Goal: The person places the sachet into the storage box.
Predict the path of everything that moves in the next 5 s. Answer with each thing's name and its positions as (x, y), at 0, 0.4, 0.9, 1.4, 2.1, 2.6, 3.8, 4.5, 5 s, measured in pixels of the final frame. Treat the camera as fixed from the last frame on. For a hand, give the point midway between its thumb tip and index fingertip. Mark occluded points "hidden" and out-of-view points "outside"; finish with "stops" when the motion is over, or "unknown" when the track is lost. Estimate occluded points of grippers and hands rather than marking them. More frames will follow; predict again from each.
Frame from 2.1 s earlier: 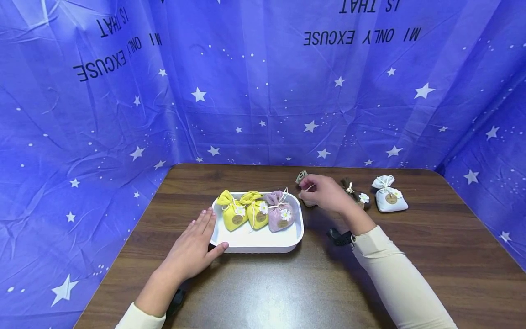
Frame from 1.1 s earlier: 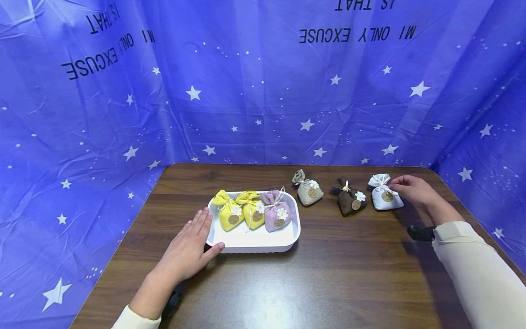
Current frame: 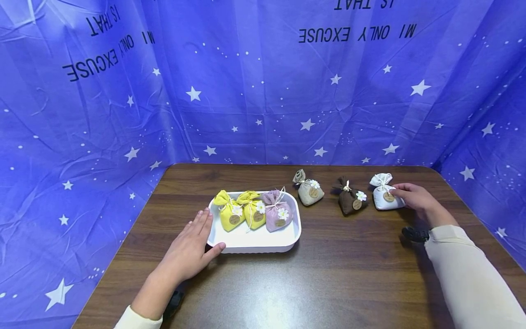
white sachet: (387, 195) (386, 196) (386, 196) (385, 197) (375, 189) (357, 190) (298, 189) (275, 194) (259, 200)
right hand: (390, 191) (391, 192) (391, 191) (391, 191) (382, 183) (364, 181) (305, 180) (279, 184) (261, 191)

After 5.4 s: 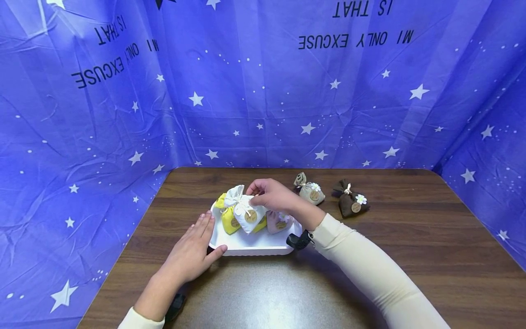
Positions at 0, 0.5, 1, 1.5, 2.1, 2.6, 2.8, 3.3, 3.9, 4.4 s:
white sachet: (247, 211) (235, 220) (234, 228) stops
right hand: (249, 202) (237, 210) (236, 219) (240, 219) (270, 198) (317, 189) (333, 187) (363, 191) (361, 199) (358, 198)

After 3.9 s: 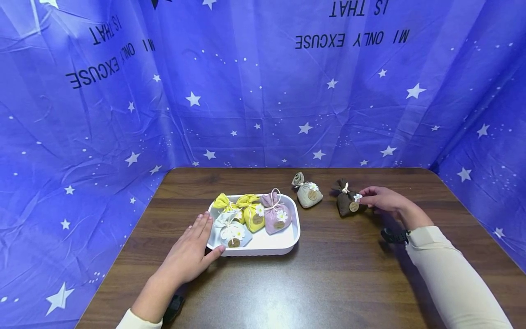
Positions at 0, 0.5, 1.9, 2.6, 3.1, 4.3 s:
dark brown sachet: (348, 201) (345, 200) (330, 194) (305, 198) (286, 201) (261, 219)
right hand: (358, 198) (355, 197) (339, 189) (313, 192) (296, 195) (270, 211)

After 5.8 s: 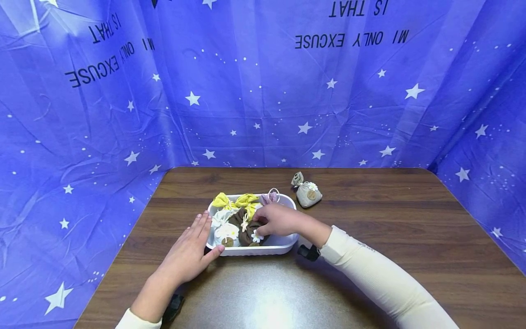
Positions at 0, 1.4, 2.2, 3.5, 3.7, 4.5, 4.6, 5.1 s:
beige sachet: (308, 193) (308, 193) (306, 192) (306, 191) (309, 192) (306, 188) (305, 188) (297, 196)
right hand: (256, 231) (314, 186) (310, 188) (311, 188) (313, 188) (312, 183) (312, 183) (302, 191)

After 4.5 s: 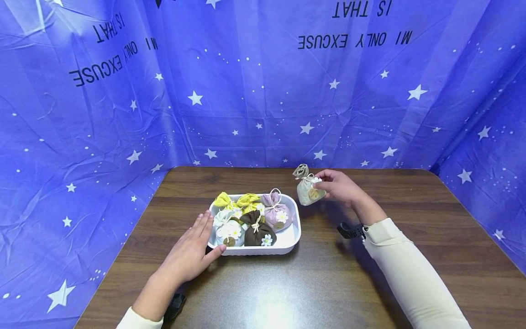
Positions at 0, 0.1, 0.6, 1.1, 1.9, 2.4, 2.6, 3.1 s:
beige sachet: (309, 188) (308, 188) (299, 196) (287, 206) (278, 220) (278, 224) (278, 225) (279, 229)
right hand: (314, 184) (314, 184) (304, 192) (293, 200) (281, 215) (281, 220) stops

